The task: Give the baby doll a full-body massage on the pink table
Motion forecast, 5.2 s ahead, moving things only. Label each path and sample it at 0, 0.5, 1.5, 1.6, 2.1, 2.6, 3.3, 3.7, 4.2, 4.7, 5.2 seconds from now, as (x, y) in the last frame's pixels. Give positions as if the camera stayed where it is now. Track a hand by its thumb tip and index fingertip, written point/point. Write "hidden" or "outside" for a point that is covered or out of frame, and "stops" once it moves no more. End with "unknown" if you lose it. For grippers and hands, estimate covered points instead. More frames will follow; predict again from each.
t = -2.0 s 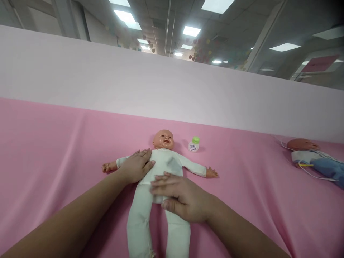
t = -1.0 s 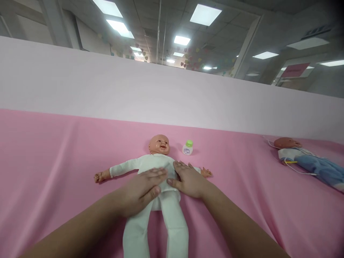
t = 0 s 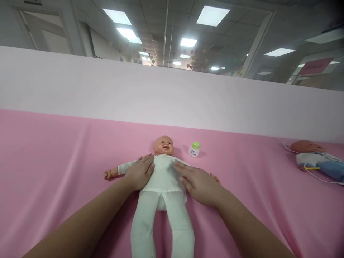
right hand: (180, 182)/(172, 167) (165, 181)/(163, 164) (176, 176)/(179, 164) (176, 178)/(179, 164) (177, 182)/(179, 165) (159, 241)/(149, 196) (176, 174)/(181, 169) (201, 177)/(202, 171) (202, 171)/(208, 169) (206, 158)/(207, 163) (205, 159)/(206, 162)

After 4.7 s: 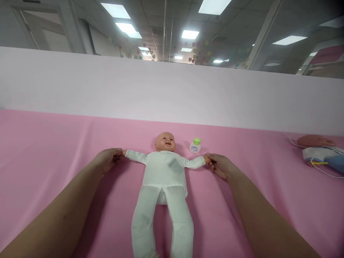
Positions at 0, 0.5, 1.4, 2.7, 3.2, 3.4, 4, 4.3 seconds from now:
right hand: (207, 154)/(208, 158) (206, 154)/(207, 157) (204, 154)/(203, 159) (205, 159)/(203, 157) (203, 158)/(207, 162) (203, 155)/(202, 158) (204, 162)/(205, 159) (202, 156)/(204, 160)

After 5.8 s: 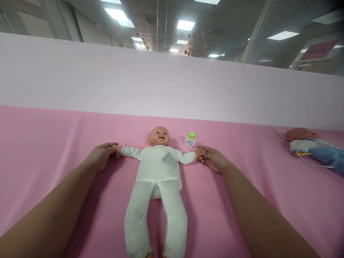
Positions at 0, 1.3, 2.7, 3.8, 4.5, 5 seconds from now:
left hand: (118, 149)/(118, 145) (121, 148)/(119, 147) (130, 144)/(128, 144) (129, 145)/(127, 146) (142, 156)/(144, 150) (147, 163)/(153, 156)
right hand: (199, 150)/(197, 148) (201, 154)/(197, 151) (192, 147)/(200, 137) (195, 146)/(202, 142) (179, 160)/(174, 149) (175, 168)/(164, 166)

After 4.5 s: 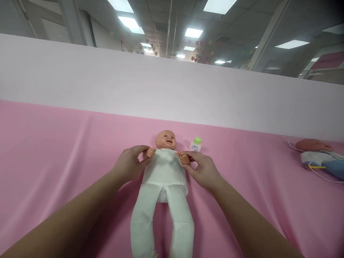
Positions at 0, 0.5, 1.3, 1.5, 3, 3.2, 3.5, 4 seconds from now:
left hand: (149, 158)/(151, 152) (153, 165)/(160, 159) (135, 146)/(134, 147) (138, 144)/(137, 145) (132, 146)/(133, 148) (133, 144)/(133, 147) (146, 153)/(145, 149) (154, 165)/(159, 159)
right hand: (186, 164)/(181, 153) (181, 172)/(171, 170) (202, 154)/(207, 149) (203, 150)/(210, 144) (202, 155)/(206, 153) (202, 150)/(209, 148) (193, 154)/(196, 144) (179, 175)/(172, 175)

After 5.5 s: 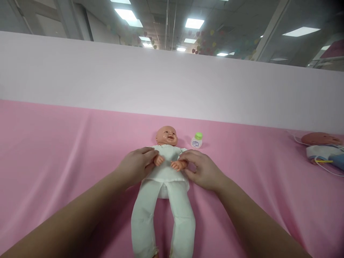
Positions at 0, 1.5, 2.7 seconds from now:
left hand: (156, 161)/(160, 156) (145, 145)/(145, 143) (132, 141)/(130, 145)
right hand: (184, 168)/(178, 164) (197, 147)/(197, 141) (201, 148)/(204, 147)

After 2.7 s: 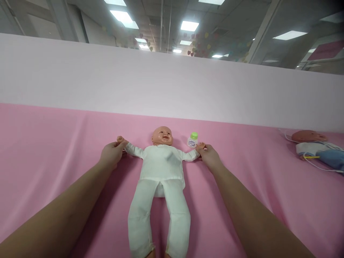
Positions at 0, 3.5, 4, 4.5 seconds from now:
left hand: (128, 142)/(127, 146) (105, 250)/(103, 220) outside unknown

